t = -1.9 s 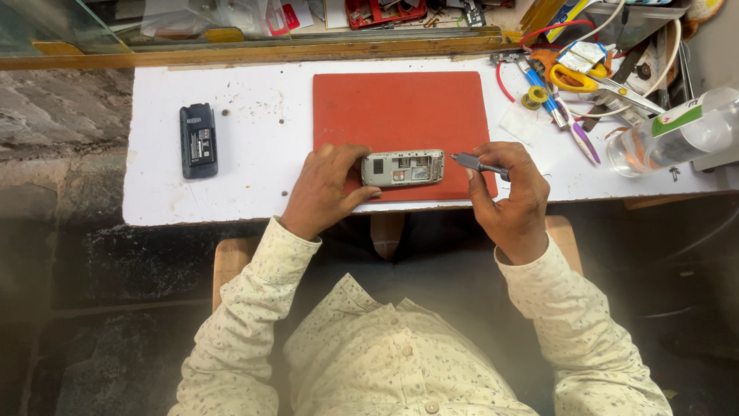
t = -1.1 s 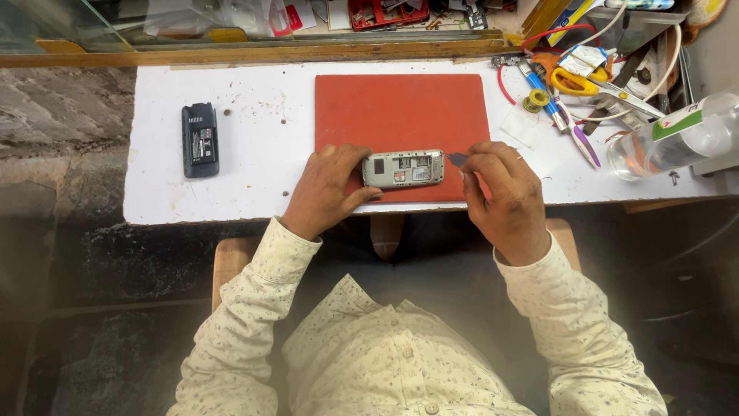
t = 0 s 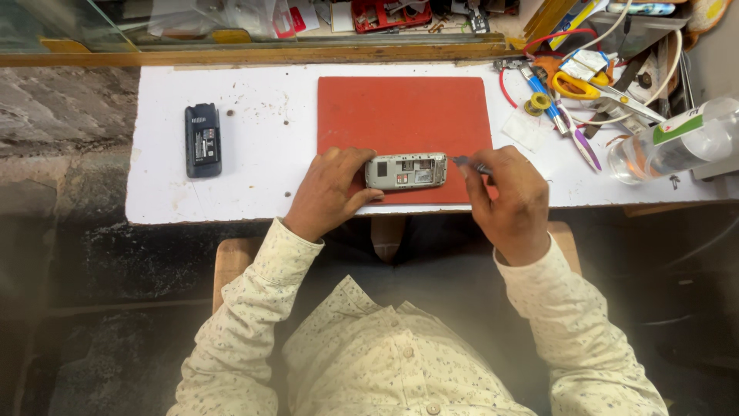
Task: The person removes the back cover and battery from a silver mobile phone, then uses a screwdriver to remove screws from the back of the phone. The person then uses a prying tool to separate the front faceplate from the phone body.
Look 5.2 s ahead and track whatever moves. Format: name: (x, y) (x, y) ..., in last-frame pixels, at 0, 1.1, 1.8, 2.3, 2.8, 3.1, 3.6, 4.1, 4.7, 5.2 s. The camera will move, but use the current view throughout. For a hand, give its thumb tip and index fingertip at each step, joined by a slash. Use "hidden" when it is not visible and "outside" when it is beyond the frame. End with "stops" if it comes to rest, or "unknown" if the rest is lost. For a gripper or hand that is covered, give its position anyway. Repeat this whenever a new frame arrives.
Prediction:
silver mobile phone body: (406, 171) (406, 171) (405, 170) (406, 170) (406, 170) (405, 168) (405, 168) (406, 152) (451, 119) (446, 118)
grey precision screwdriver: (473, 165) (466, 164) (476, 163) (474, 164) (469, 164) (488, 163) (522, 122) stops
left hand: (381, 196)/(371, 153) (381, 196)/(370, 154) (381, 195)/(369, 153) (382, 196)/(370, 153) (382, 197)/(370, 153) (380, 193)/(368, 150) (381, 189)/(366, 150) (392, 162)/(374, 130) (449, 103)/(456, 69) (444, 115)/(450, 71)
right hand: (463, 168)/(471, 156) (472, 174)/(472, 168) (482, 171)/(484, 160) (475, 168)/(479, 156) (466, 165)/(477, 166) (483, 166)/(496, 157) (513, 121)/(533, 124) (485, 134)/(501, 116) (441, 159)/(458, 97) (435, 160)/(457, 98)

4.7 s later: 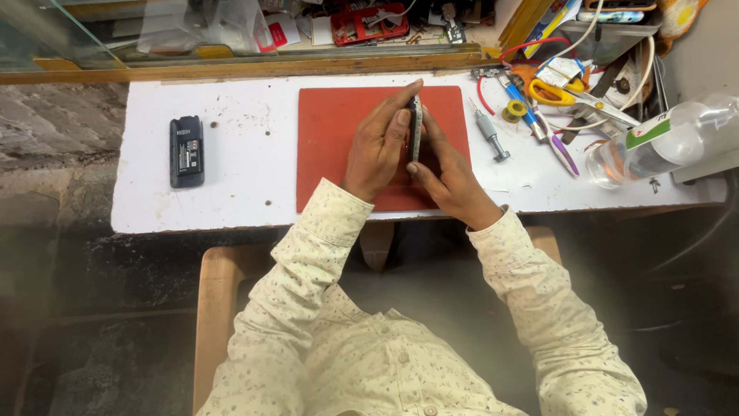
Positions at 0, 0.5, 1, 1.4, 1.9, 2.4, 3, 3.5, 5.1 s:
silver mobile phone body: (416, 129) (411, 129) (411, 127) (408, 124) (396, 122) (397, 126) (396, 126) (397, 130) (371, 141)
left hand: (411, 115)/(418, 82) (407, 127)/(411, 84) (408, 127)/(415, 94) (403, 125)/(414, 91) (380, 90)/(382, 72) (378, 88)/(383, 82) (379, 90)/(383, 84) (378, 93)/(382, 77) (366, 105)/(369, 93)
right hand: (410, 168)/(424, 108) (404, 170)/(421, 109) (403, 170)/(420, 110) (403, 172)/(420, 110) (419, 169)/(413, 126) (421, 159)/(412, 138) (420, 162)/(413, 141) (417, 166)/(410, 143) (709, 117)/(725, 110)

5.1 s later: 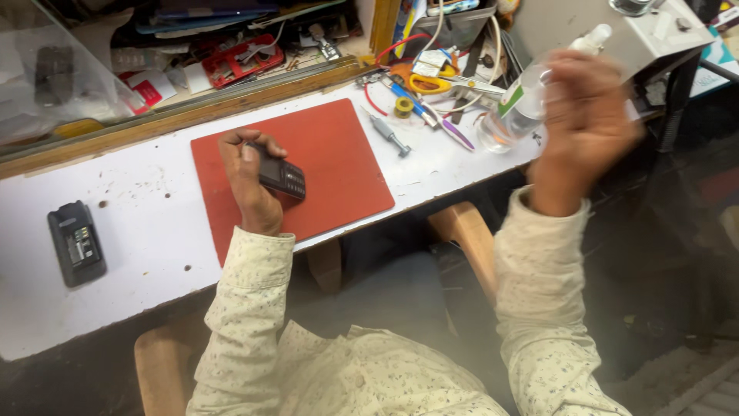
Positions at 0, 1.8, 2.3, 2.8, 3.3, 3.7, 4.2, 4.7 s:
silver mobile phone body: (270, 180) (281, 186) (283, 189) (280, 192) (279, 190) (276, 191) (282, 187) (276, 181)
left hand: (252, 147)/(253, 133) (250, 155)/(267, 150) (250, 159)/(268, 152) (250, 160)/(268, 153) (236, 160)/(261, 156) (226, 153)/(252, 155) (232, 150)/(256, 158) (235, 147)/(258, 157)

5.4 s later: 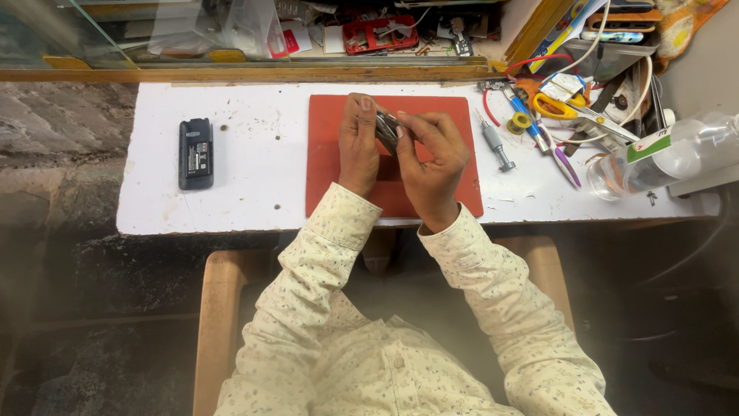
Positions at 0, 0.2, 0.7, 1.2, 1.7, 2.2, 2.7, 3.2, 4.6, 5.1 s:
silver mobile phone body: (387, 131) (383, 131) (387, 143) (387, 140) (390, 143) (385, 145) (385, 145) (393, 145) (384, 141) (383, 148)
thin metal prying blade: (394, 121) (396, 125) (402, 134) (407, 142) (412, 150) (408, 156) (445, 144) (582, 138) hidden hidden
left hand: (368, 87)/(380, 106) (369, 88)/(381, 108) (379, 95)/(383, 109) (377, 94)/(381, 103) (376, 91)/(382, 100) (368, 95)/(382, 89) (362, 95)/(378, 91) (359, 94)/(377, 92) (377, 100)/(382, 88) (366, 98)/(396, 86)
right hand: (402, 128)/(401, 112) (400, 134)/(396, 113) (403, 134)/(395, 119) (412, 146)/(411, 132) (414, 155)/(413, 142) (422, 158)/(418, 150) (455, 149)/(455, 139) (611, 124)/(628, 110) (401, 172)/(407, 127) (404, 178)/(415, 135)

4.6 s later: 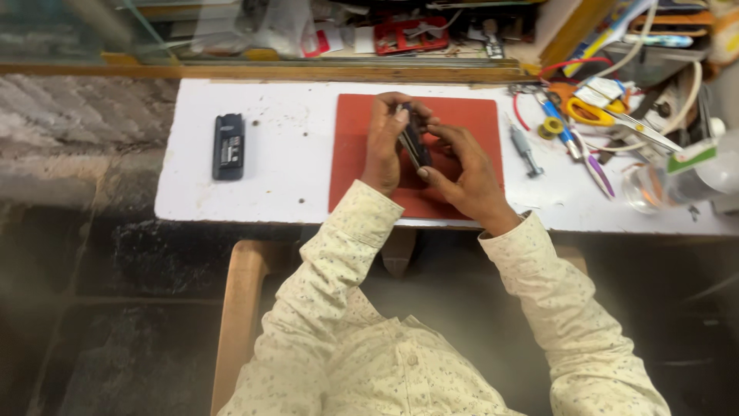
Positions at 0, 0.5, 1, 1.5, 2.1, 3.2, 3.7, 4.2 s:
silver mobile phone body: (409, 141) (408, 148) (412, 145) (426, 152) (429, 150) (436, 163) stops
black phone faceplate with keypad: (418, 135) (418, 142) (466, 120) (469, 120) (471, 119) (454, 125) (440, 117) (308, 125)
left hand: (404, 101)/(410, 90) (394, 99)/(424, 88) (379, 89)/(418, 82) (409, 93)/(424, 89) (405, 102)/(412, 90) (446, 126)/(438, 100) (441, 120)/(434, 86) (311, 125)/(299, 101)
right hand: (424, 173)/(433, 128) (427, 179)/(440, 137) (485, 138)/(467, 124) (482, 134)/(468, 122) (472, 139)/(467, 122) (461, 147)/(456, 130) stops

